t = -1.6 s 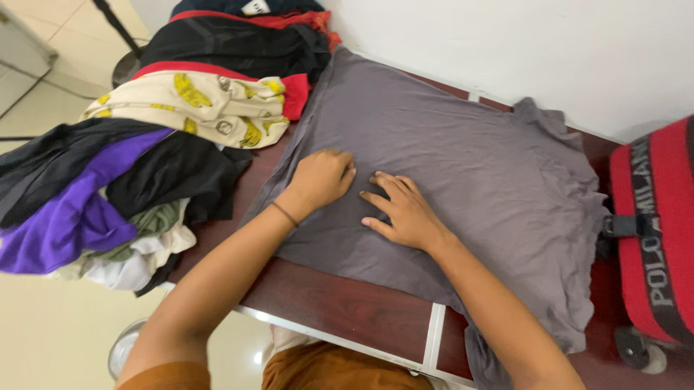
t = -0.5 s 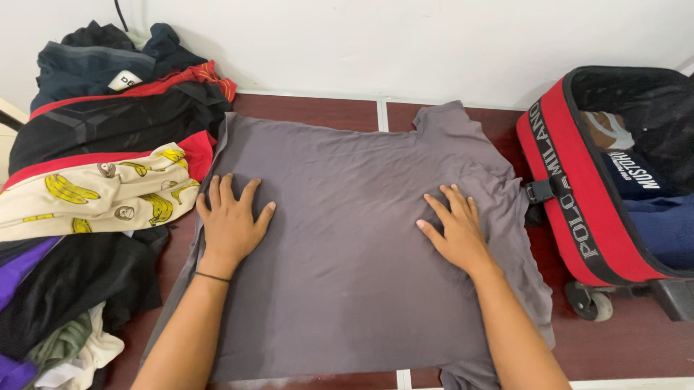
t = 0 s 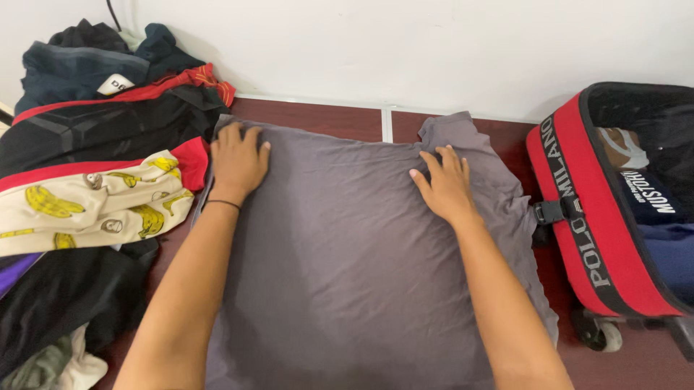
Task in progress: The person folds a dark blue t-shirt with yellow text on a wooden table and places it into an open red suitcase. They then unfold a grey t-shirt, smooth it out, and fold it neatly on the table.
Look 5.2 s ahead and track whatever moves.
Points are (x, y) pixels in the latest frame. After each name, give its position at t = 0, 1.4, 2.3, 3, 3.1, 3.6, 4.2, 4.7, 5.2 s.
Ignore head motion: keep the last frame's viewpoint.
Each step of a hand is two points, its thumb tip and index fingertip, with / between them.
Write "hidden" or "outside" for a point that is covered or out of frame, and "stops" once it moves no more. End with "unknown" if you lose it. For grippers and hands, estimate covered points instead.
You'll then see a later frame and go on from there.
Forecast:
grey t-shirt: (363, 260) (348, 227) (369, 248) (374, 249) (373, 248) (373, 248) (380, 241) stops
left hand: (267, 147)/(257, 130) (414, 148)/(417, 131) (413, 148)/(419, 138) (420, 152)/(413, 144) (420, 152)/(414, 143) (419, 148)/(412, 138) (448, 175)/(454, 158) (452, 194)/(454, 191) (454, 171)/(459, 158)
right hand: (414, 173)/(424, 153) (445, 132)/(453, 111) (430, 182)/(440, 164) (478, 175)/(487, 180) (481, 180)/(493, 182) (475, 180)/(498, 164) (480, 181)/(502, 166) (516, 171)/(527, 164) (526, 170)/(528, 162)

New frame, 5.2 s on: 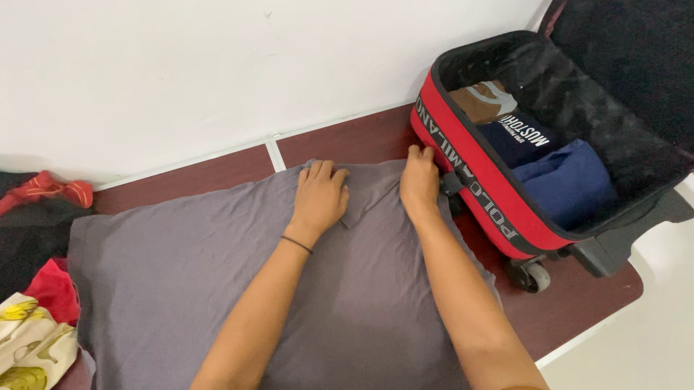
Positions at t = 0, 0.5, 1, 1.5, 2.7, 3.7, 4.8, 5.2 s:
grey t-shirt: (304, 282) (299, 285) (290, 291) (278, 273) (275, 275) (280, 298) (285, 297) (289, 291)
left hand: (346, 189)/(346, 174) (341, 204)/(318, 168) (209, 217)/(176, 198) (171, 210)/(130, 191) (82, 226)/(72, 221) (103, 281)/(90, 277) (198, 258)/(174, 227) (143, 256)/(106, 236)
right hand: (414, 161)/(413, 152) (367, 185)/(380, 158) (329, 204)/(330, 176) (315, 185)/(316, 157) (351, 158)/(350, 149) (334, 210)/(325, 205) (311, 209)/(304, 183) (338, 189)/(351, 159)

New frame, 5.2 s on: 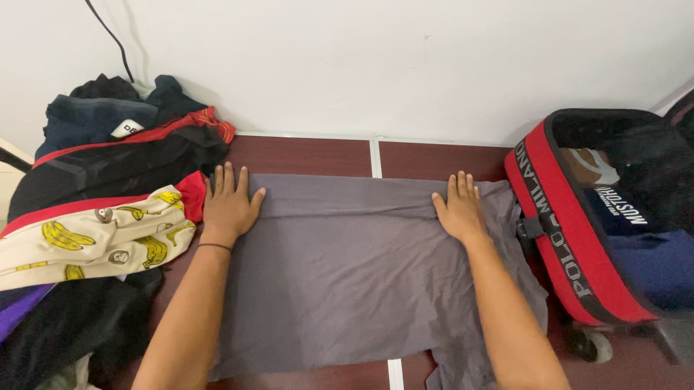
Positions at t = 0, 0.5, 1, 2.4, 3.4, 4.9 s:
grey t-shirt: (363, 265) (362, 265) (364, 218) (359, 213) (359, 210) (373, 213)
left hand: (264, 191)/(243, 166) (291, 204)/(270, 178) (295, 160)/(275, 137) (340, 186)/(325, 159) (288, 179)/(274, 153) (417, 269)/(425, 255)
right hand: (434, 195)/(453, 173) (417, 205)/(433, 182) (415, 163)/(431, 142) (373, 196)/(379, 172) (411, 173)/(431, 149) (463, 281)/(476, 257)

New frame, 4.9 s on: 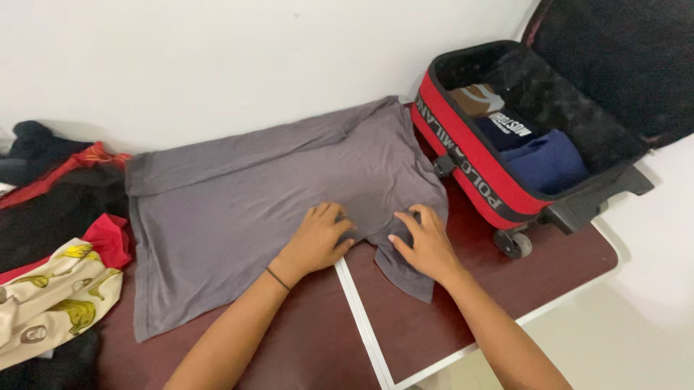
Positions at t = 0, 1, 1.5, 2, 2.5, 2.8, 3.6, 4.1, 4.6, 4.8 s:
left hand: (349, 244)/(352, 229) (384, 255)/(371, 230) (382, 249)/(379, 243) (368, 217)/(361, 217) (360, 221)/(356, 196) (352, 217)/(350, 190) (368, 236)/(361, 207) (364, 237)/(357, 207) (384, 230)/(381, 202) (377, 246)/(377, 214)
right hand: (393, 240)/(397, 216) (406, 250)/(421, 227) (434, 247)/(428, 230) (411, 175)/(409, 176) (383, 174)/(387, 170) (381, 170)/(383, 160) (398, 182)/(393, 171) (386, 205)/(386, 179) (399, 215)/(396, 190) (409, 216)/(407, 191)

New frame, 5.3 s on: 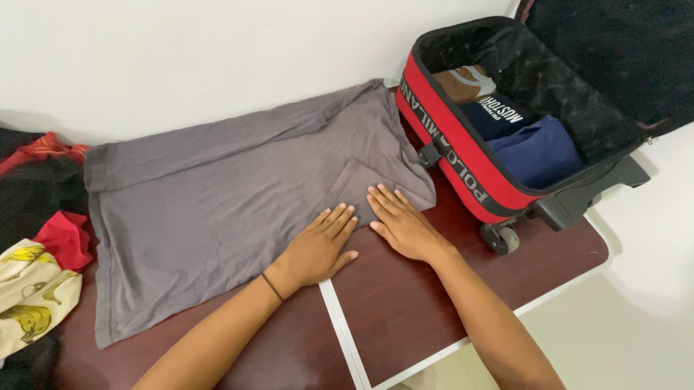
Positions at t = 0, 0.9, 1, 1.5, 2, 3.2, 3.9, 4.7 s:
grey t-shirt: (262, 197) (252, 199) (253, 199) (256, 199) (242, 197) (258, 197) (249, 208) (250, 184)
left hand: (357, 254)/(354, 215) (235, 268)/(224, 236) (233, 273)/(215, 239) (157, 304)/(122, 273) (211, 246)/(183, 218) (127, 317)/(145, 295) (88, 327)/(97, 315) (94, 246)/(95, 241)
right hand: (373, 224)/(371, 195) (288, 241)/(282, 214) (279, 248)/(272, 217) (282, 249)/(276, 218) (246, 243)/(245, 209) (392, 217)/(380, 208) (390, 203)/(385, 199) (363, 161)/(361, 154)

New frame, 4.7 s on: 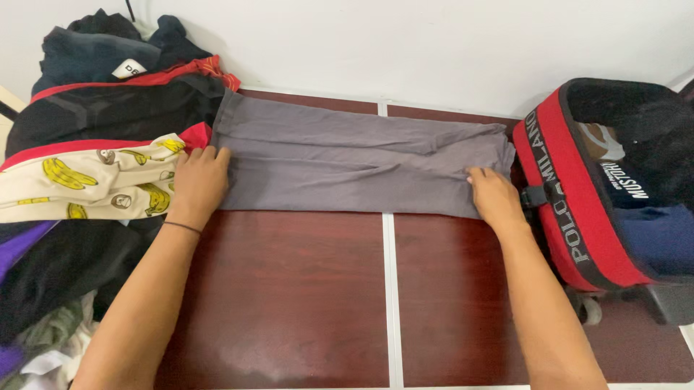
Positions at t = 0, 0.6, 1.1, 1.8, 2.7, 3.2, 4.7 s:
grey t-shirt: (361, 160) (359, 162) (361, 166) (361, 183) stops
left hand: (221, 164)/(223, 160) (240, 155)/(236, 151) (297, 194)/(283, 160) (263, 196)/(247, 161) (237, 142)/(239, 136) (236, 156)/(236, 150) (308, 148)/(295, 120)
right hand: (470, 178)/(470, 172) (494, 176)/(492, 169) (422, 193)/(427, 165) (460, 207)/(478, 181) (455, 163)/(453, 159) (458, 165)/(457, 161) (419, 154)/(433, 134)

